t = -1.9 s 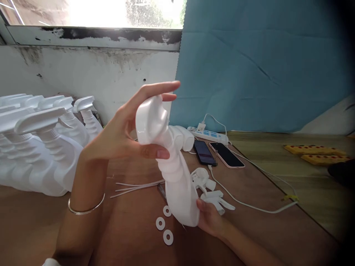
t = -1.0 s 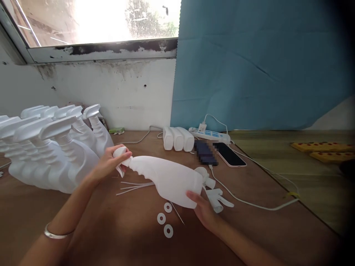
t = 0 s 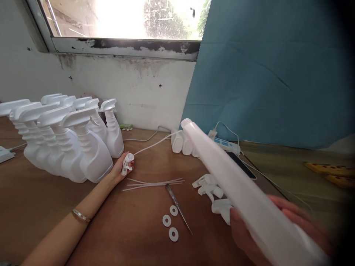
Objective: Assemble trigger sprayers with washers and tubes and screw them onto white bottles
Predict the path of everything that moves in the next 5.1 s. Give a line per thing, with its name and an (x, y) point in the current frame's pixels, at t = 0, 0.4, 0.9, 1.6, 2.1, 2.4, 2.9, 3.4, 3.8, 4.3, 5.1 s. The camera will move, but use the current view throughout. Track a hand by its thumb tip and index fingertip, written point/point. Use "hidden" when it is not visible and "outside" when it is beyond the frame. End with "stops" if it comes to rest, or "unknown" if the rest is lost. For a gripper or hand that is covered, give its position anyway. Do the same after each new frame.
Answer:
white plastic bottle: (180, 179) (188, 154) (155, 156) (165, 140) (168, 141) stops
white trigger sprayer head: (128, 163) (127, 165) (126, 164) (126, 164) (126, 164) (126, 164) (132, 168) (128, 167) (128, 166) (128, 165) (153, 191)
thin white dip tube: (156, 143) (155, 140) (155, 138) (155, 138) (155, 139) (155, 139) (173, 165) (165, 146) (170, 137) (153, 180) hidden
clear-handled screwdriver: (176, 203) (176, 203) (176, 203) (176, 203) (176, 203) (176, 203) (176, 203) (176, 203) (176, 203) (176, 203) (186, 196)
left hand: (129, 153)/(130, 158) (128, 154)/(128, 159) (128, 154)/(128, 158) (127, 153)/(128, 158) (128, 153)/(129, 158) (128, 154)/(129, 158) (136, 156)/(137, 162) (133, 155)/(133, 160) (132, 155)/(132, 161) (131, 155)/(131, 160) (158, 174)/(157, 183)

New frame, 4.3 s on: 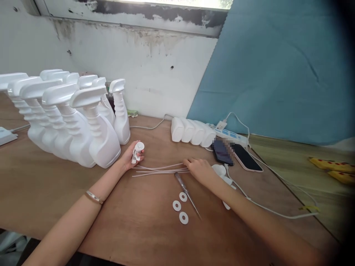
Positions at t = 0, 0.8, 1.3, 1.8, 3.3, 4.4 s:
white trigger sprayer head: (138, 152) (166, 179) (170, 187) (171, 188) (172, 187) (172, 193)
clear-handled screwdriver: (185, 191) (205, 186) (228, 200) (211, 209) (217, 203) (222, 196)
white ring washer: hidden (171, 175) (175, 183) (177, 183) (177, 182) (178, 189)
left hand: (140, 142)/(140, 147) (172, 162)/(171, 171) (176, 172)/(176, 181) (178, 172)/(176, 184) (177, 171)/(176, 183) (181, 176)/(177, 188)
right hand: (190, 165)/(186, 167) (200, 176)/(199, 182) (216, 203)/(220, 199) (203, 209)/(202, 206) (203, 206)/(205, 201) (211, 198)/(210, 197)

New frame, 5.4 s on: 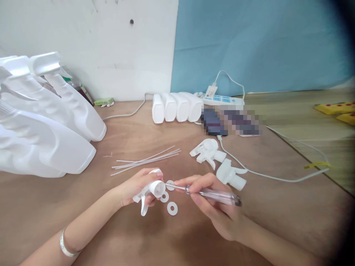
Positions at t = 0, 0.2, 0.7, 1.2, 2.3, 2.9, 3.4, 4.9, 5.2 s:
white trigger sprayer head: (151, 192) (151, 193) (150, 189) (154, 191) (154, 190) (153, 183) (156, 182) (147, 181) (148, 181)
clear-handled screwdriver: (205, 194) (199, 177) (201, 214) (205, 212) (196, 175) (189, 172) (188, 171) (191, 173) (194, 188)
white ring washer: (160, 189) (159, 188) (158, 185) hidden hidden hidden hidden (169, 183) (157, 184)
left hand: (164, 172)/(160, 184) (165, 176)/(161, 186) (160, 169)/(158, 183) (166, 174)/(160, 184) (168, 175)/(160, 182) (163, 169)/(159, 176) (161, 180)/(160, 172) (153, 163)/(154, 169) (153, 163)/(154, 170)
right hand: (194, 195)/(193, 194) (193, 180)/(192, 182) (187, 207)/(183, 209) (189, 205)/(187, 206) (190, 173)/(191, 179) (189, 167)/(188, 172) (188, 165)/(188, 168) (188, 168)/(190, 173) (188, 189)/(184, 185)

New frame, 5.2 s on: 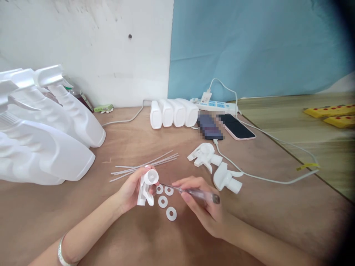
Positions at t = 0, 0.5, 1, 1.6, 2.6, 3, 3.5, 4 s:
white trigger sprayer head: (147, 186) (154, 195) (161, 200) (198, 175) (201, 182) stops
clear-handled screwdriver: (191, 192) (196, 218) (185, 203) (208, 173) (175, 211) (166, 220) stops
white plastic bottle: (61, 153) (61, 153) (61, 153) (61, 153) (61, 153) (61, 153) (65, 155) (152, 199)
left hand: (152, 168)/(153, 175) (154, 190)/(162, 183) (165, 195)/(174, 182) (162, 189)/(172, 183) (115, 159)/(105, 148) (43, 140)/outside (35, 131)/outside (55, 161)/(79, 157)
right hand: (186, 193)/(181, 189) (189, 212)/(177, 210) (178, 204)/(172, 196) (210, 175)/(199, 172) (173, 209)/(161, 212) (186, 194)/(170, 188) (180, 203)/(167, 194) (188, 241)/(166, 191)

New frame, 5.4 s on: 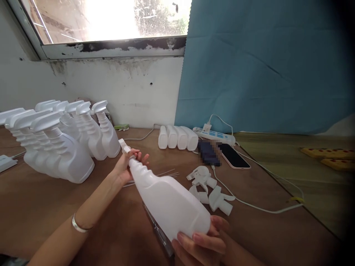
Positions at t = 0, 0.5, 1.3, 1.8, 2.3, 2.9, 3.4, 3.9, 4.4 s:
white plastic bottle: (172, 203) (183, 181) (147, 152) (149, 145) (153, 139) stops
white trigger sprayer head: (125, 148) (54, 154) (116, 186) (117, 180) (116, 178) (79, 174) (110, 170) (104, 166) (103, 164)
thin white dip tube: hidden (117, 162) (99, 165) (96, 165) (96, 164) hidden hidden (141, 188) (148, 170)
left hand: (138, 152)/(132, 155) (79, 141)/(74, 151) (127, 171)/(122, 178) (124, 167)/(120, 176) (123, 165)/(118, 175) (103, 160)/(123, 154) (125, 165)/(138, 160) (122, 163)/(126, 159) (123, 157)/(119, 166)

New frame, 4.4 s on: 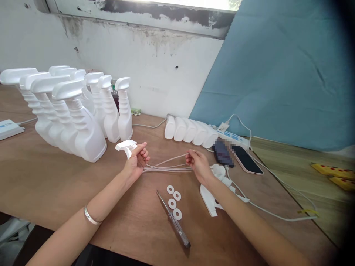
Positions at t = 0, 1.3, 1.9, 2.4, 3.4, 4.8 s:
clear-handled screwdriver: (174, 221) (174, 221) (172, 221) (194, 208) (203, 200) (192, 192)
white trigger sprayer head: (127, 147) (172, 167) (170, 173) (168, 178) (168, 201) (164, 206)
thin white dip tube: (168, 160) (178, 161) stops
left hand: (149, 143)/(140, 151) (176, 172)/(171, 165) (171, 174)/(173, 168) (171, 178)/(170, 177) (169, 199)/(167, 197) (168, 207)/(167, 201)
right hand: (189, 148)/(189, 153) (186, 208)/(197, 189) (184, 227)/(181, 220) (197, 207)/(197, 208) (204, 189)/(202, 199) (197, 181)/(194, 189)

